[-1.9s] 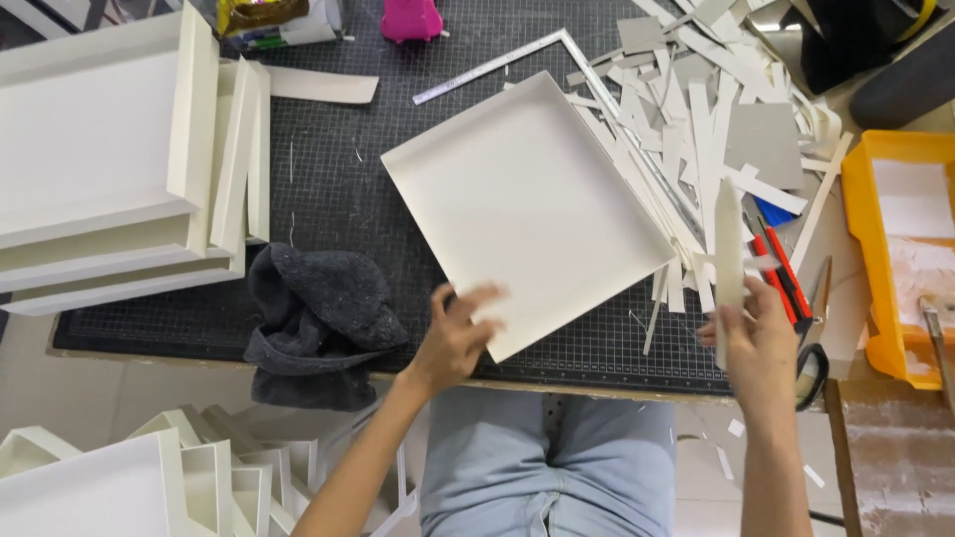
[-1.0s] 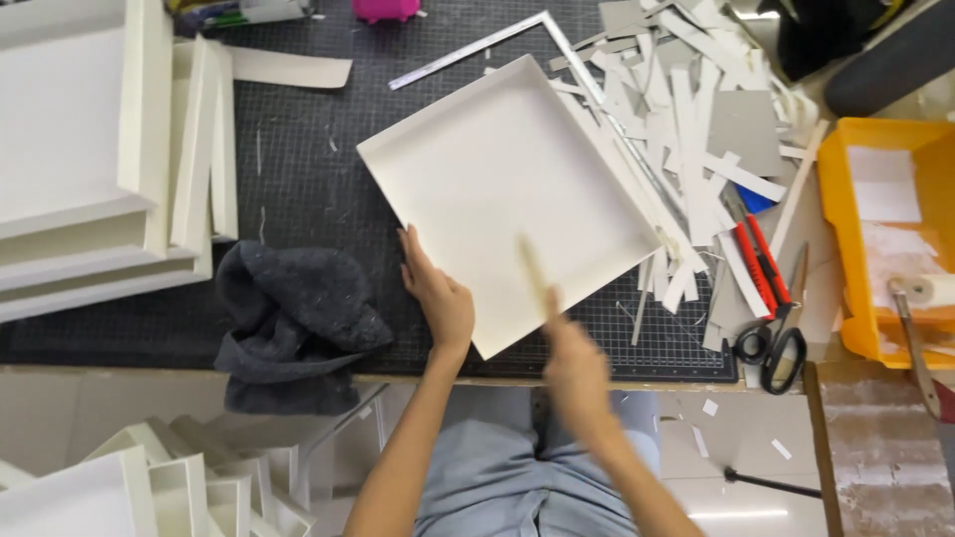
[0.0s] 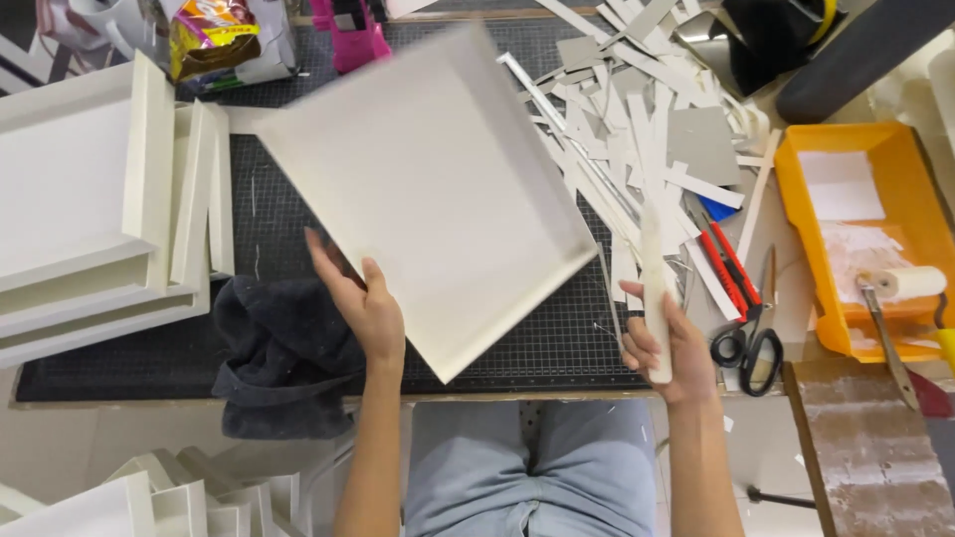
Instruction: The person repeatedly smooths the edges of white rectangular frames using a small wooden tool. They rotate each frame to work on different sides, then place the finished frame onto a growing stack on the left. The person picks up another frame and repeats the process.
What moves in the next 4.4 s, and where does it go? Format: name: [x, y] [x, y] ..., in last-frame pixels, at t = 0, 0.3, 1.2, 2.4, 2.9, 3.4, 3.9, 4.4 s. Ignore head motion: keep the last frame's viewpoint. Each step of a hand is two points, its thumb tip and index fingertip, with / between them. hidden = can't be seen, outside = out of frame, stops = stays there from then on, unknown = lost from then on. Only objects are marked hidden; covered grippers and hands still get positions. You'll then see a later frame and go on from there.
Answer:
white square cardboard tray: [430, 201] [451, 186] [477, 191] [506, 182] [475, 181] [454, 175] [448, 185] [458, 190]
flat cream smoothing tool: [654, 295] [579, 279] [553, 281] [575, 235] [580, 231] [581, 220] [585, 230] [562, 239]
left hand: [367, 262]/[312, 235] [389, 279]/[352, 248] [405, 296]/[383, 276] [404, 327]/[381, 302] [400, 290]/[387, 273] [387, 280]/[378, 273] [389, 283]/[378, 272] [396, 285]/[385, 270]
right hand: [668, 294]/[620, 284] [575, 292]/[569, 262] [545, 291]/[531, 267] [562, 252]/[552, 233] [571, 241]/[563, 224] [577, 226]/[567, 214] [574, 232]/[568, 223] [555, 258]/[548, 239]

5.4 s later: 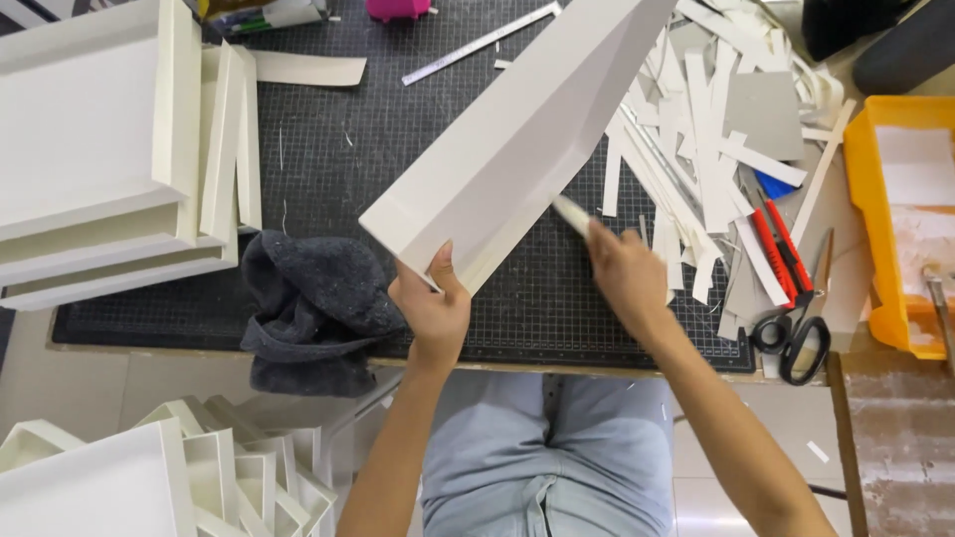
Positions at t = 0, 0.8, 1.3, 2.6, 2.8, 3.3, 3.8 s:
white square cardboard tray: [515, 145] [511, 166] [497, 174] [463, 193] [468, 190] [472, 188] [479, 184]
flat cream smoothing tool: [600, 237] [534, 329] [571, 282] [570, 283] [534, 328] [540, 329] [592, 257]
left hand: [441, 239]/[419, 216] [455, 255]/[414, 232] [461, 247]/[391, 234] [446, 256]/[374, 248] stops
right hand: [587, 249]/[585, 239] [532, 322]/[520, 310] [556, 295]/[543, 277] [559, 284]/[550, 275] [534, 317]/[519, 305] [540, 320]/[524, 299] [581, 241]/[578, 229]

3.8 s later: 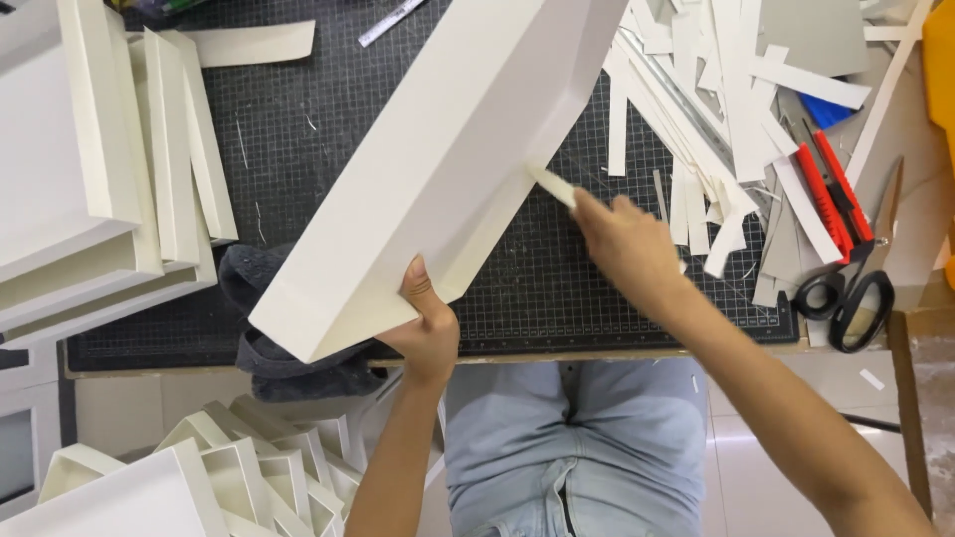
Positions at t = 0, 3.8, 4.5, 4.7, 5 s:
white square cardboard tray: [36, 137] [11, 117] [467, 175] [488, 169] [479, 191]
flat cream smoothing tool: [601, 216] [759, 188] stops
left hand: [422, 251]/[332, 259] [105, 68]/[87, 66] [521, 323]/[523, 310] [597, 287]/[618, 235] [575, 299]/[662, 234]
right hand: [584, 205]/[580, 191] [880, 290]/[919, 269] outside outside outside

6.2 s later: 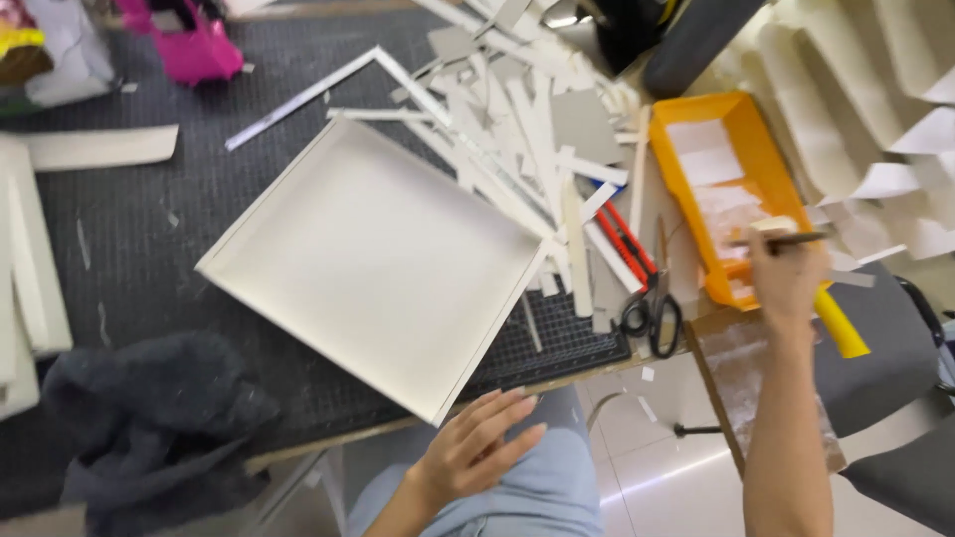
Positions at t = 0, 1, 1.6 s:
white square cardboard tray: [376, 265] [342, 277] [341, 273]
wooden-handled glue brush: [779, 240] [528, 406] [566, 293]
left hand: [492, 425]/[545, 436] [433, 417]/[403, 381] [435, 416]/[401, 380]
right hand: [754, 231]/[758, 250] [470, 394]/[472, 401] [519, 286]/[526, 291]

